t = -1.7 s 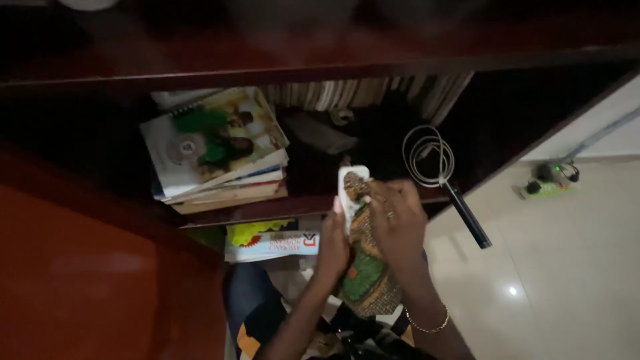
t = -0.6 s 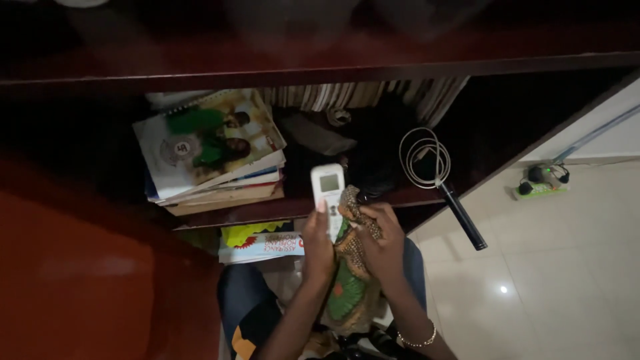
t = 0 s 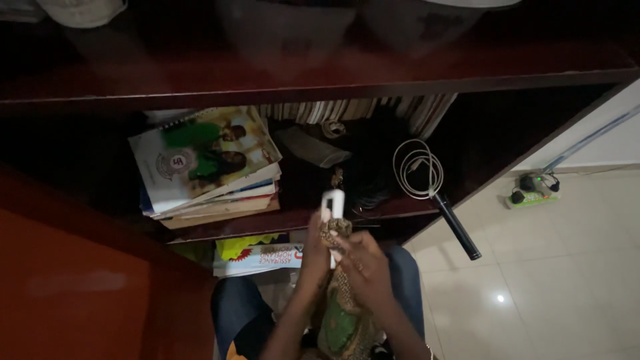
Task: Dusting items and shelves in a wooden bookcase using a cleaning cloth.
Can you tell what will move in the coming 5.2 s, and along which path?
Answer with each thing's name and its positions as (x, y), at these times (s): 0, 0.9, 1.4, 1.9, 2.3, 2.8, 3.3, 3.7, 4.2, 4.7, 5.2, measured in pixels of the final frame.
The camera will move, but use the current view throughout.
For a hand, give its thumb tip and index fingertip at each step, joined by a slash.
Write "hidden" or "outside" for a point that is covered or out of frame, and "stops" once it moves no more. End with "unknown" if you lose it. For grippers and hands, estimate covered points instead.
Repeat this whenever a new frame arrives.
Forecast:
green and brown patterned cloth: (342, 305) (336, 319) (350, 316) (365, 307) (369, 305) (372, 305) (372, 309) (372, 309) (375, 308) (366, 308) (367, 304)
white remote control: (332, 222) (325, 220) (341, 215) (380, 210) (372, 209) (384, 213) (365, 224) (363, 224) (362, 225) (358, 220) (360, 206)
clear plastic sleeve: (312, 147) (312, 147) (312, 147) (312, 147) (323, 151) (323, 149) (333, 143) (323, 144) (336, 143) (330, 152) (342, 174)
left hand: (329, 221)/(334, 213) (331, 215)/(327, 202) (351, 212)/(342, 197) (306, 149)/(315, 153) (312, 158)/(313, 150) (316, 154)/(317, 162) (336, 170)/(314, 146) (340, 172)/(336, 167) (348, 187)/(347, 174) (322, 172)/(346, 171) (375, 214)/(373, 185)
right hand: (340, 254)/(336, 236) (327, 249)/(335, 237) (352, 250)/(361, 233) (379, 237)/(373, 227) (376, 242)/(369, 235) (386, 245)/(383, 238) (373, 249)/(368, 245) (373, 251)/(369, 244) (370, 251)/(364, 241) (371, 246)/(364, 239) (373, 232)/(365, 218)

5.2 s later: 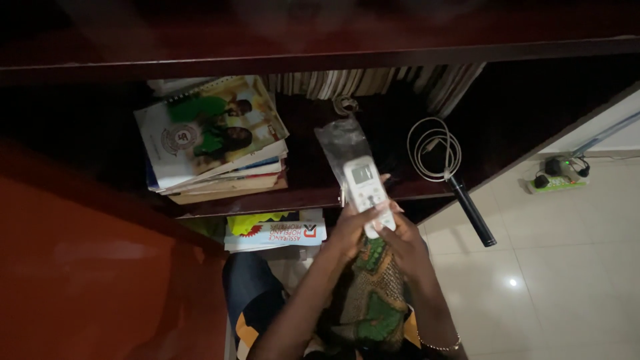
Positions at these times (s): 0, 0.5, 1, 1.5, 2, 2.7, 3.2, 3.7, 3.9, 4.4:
green and brown patterned cloth: (372, 295) (368, 290) (352, 243) (366, 255) (355, 277) (384, 270) (381, 243) stops
white remote control: (369, 196) (342, 185) (335, 203) (351, 202) (222, 140) (199, 133) stops
clear plastic sleeve: (351, 163) (336, 177) (337, 178) (351, 185) (213, 133) (194, 127) stops
left hand: (384, 205)/(383, 175) (360, 202)/(365, 191) (352, 230)/(350, 215) (356, 212)/(359, 201) (272, 153)/(261, 152) (235, 173)/(182, 165) (359, 179)/(342, 149) (353, 184)/(334, 155) (350, 168)/(336, 157) (331, 151)/(320, 149)
right hand: (381, 224)/(373, 209) (372, 227)/(364, 221) (326, 229)/(357, 184) (372, 206)/(382, 181) (349, 232)/(350, 210) (395, 219)/(404, 194) (393, 184)/(400, 172) (394, 191)/(401, 177) (391, 194)/(402, 176) (393, 196)/(401, 180)

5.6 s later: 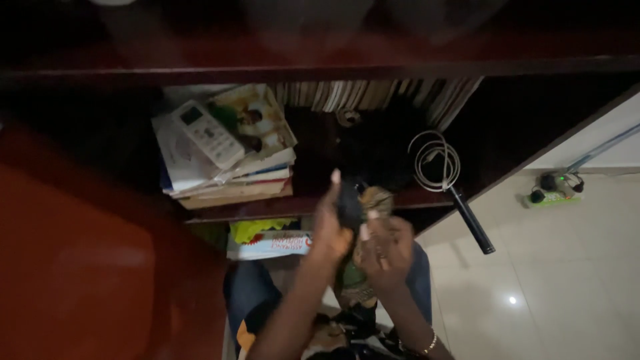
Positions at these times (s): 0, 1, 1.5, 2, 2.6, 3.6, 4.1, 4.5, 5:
green and brown patterned cloth: (360, 260) (361, 281) (370, 263) (380, 259) (388, 265) (355, 288) (371, 294) stops
black cable bundle with yellow plugs: (349, 203) (243, 111) (249, 122) stops
large black cable coil with silver plug: (378, 160) (378, 160) (378, 160) (373, 168) (365, 177) (327, 190) (371, 209) (273, 144) (216, 114)
left hand: (333, 187)/(342, 175) (249, 118)/(239, 109) (352, 175)/(340, 170) (371, 184)/(356, 176) (361, 222)/(355, 175) (305, 199)/(319, 188) (347, 207)/(358, 195) (241, 149)/(248, 154) (194, 122)/(169, 115)
right hand: (365, 234)/(369, 220) (346, 252)/(344, 227) (382, 219)/(389, 204) (395, 204)/(390, 196) (399, 211)/(387, 201) (336, 267)/(334, 249) (394, 219)/(386, 210) (364, 241)/(358, 230) (363, 244)/(356, 230)

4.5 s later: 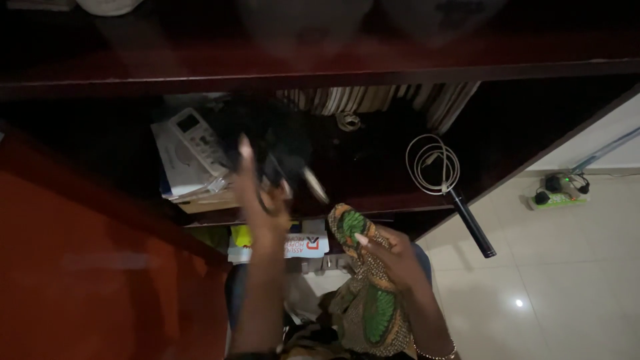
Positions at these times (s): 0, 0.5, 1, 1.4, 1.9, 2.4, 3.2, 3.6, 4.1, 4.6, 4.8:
green and brown patterned cloth: (370, 290) (368, 291) (392, 260) (359, 276) (383, 254) (389, 224) (389, 252) (362, 246) (382, 253) (379, 254) (401, 252)
large black cable coil with silver plug: (272, 145) (216, 116) (218, 124) stops
small black USB cable bundle: (368, 142) (368, 142) (368, 142) (353, 153) (356, 183) (352, 198) (356, 189) (342, 201) (319, 204) (353, 216) (370, 219)
left hand: (241, 150)/(248, 155) (195, 124)/(169, 117) (283, 179)/(282, 179) (346, 172)/(338, 168) (363, 198)/(362, 178) (360, 209)/(356, 199) (368, 201)/(361, 194) (340, 218)/(335, 199) (331, 222)/(324, 211) (349, 209)/(348, 203) (369, 215)/(367, 209)
right hand: (364, 241)/(357, 230) (363, 244)/(356, 231) (397, 192)/(404, 181) (331, 230)/(333, 228) (396, 207)/(406, 195) (385, 173)/(390, 178) (398, 202)/(410, 191) (358, 216)/(365, 204) (364, 199)/(366, 197) (386, 212)/(389, 199) (413, 202)/(416, 192)

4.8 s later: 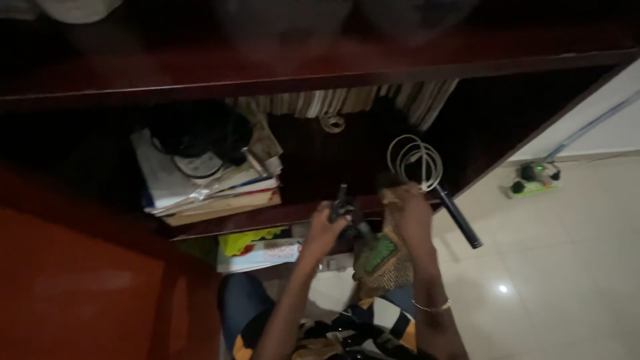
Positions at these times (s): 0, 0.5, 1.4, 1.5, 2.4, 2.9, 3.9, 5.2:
green and brown patterned cloth: (382, 250) (349, 252) (345, 237) (344, 240) (349, 238) (339, 234) (371, 249) (350, 275)
small black USB cable bundle: (349, 220) (320, 228) (320, 224) (316, 231) (317, 261) (308, 255) (345, 247) (333, 251)
left hand: (348, 216)/(345, 211) (307, 224)/(301, 212) (316, 226)/(316, 215) (313, 230)/(314, 217) (313, 266)/(312, 249) (300, 261)/(299, 241) (324, 240)/(333, 222) (339, 247)/(326, 227)
right hand: (391, 199)/(393, 190) (348, 208)/(353, 202) (335, 184)/(340, 177) (315, 189)/(316, 177) (307, 217)/(295, 205) (296, 209)/(293, 202) (369, 210)/(369, 199) (361, 240)/(358, 223)

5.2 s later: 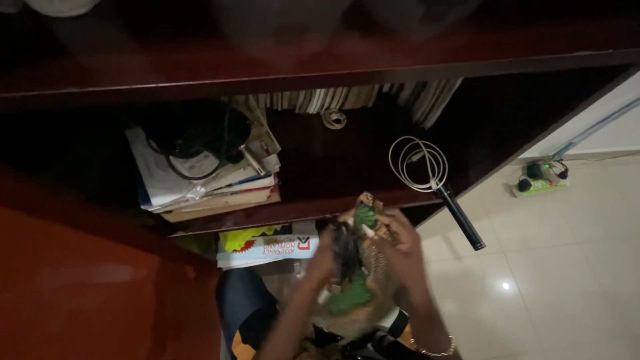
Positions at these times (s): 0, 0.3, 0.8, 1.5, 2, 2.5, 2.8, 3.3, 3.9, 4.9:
green and brown patterned cloth: (360, 275) (343, 271) (324, 301) (294, 291) (296, 299) (297, 300) (301, 300) (301, 303) (333, 293) (388, 264)
small black USB cable bundle: (343, 250) (325, 249) (205, 207) (166, 166) (167, 181) (136, 166) (142, 160) (148, 164) stops
coiled white cable: (418, 164) (418, 164) (418, 164) (418, 164) (418, 164) (418, 164) (418, 164) (418, 164) (418, 164) (384, 171)
left hand: (348, 246)/(335, 226) (322, 226)/(335, 218) (186, 200)/(190, 190) (184, 190)/(182, 194) (151, 203)/(151, 210) (154, 178)/(146, 173) (158, 177)/(141, 153) (177, 190)/(131, 188) (183, 209)/(130, 193) (385, 215)/(383, 191)
right hand: (371, 240)/(369, 223) (343, 246)/(342, 224) (328, 246)/(323, 230) (294, 259)/(295, 241) (291, 262)/(293, 245) (293, 264)/(291, 247) (296, 267)/(293, 247) (292, 270)/(293, 252) (349, 243)/(346, 229) (398, 213)/(420, 192)

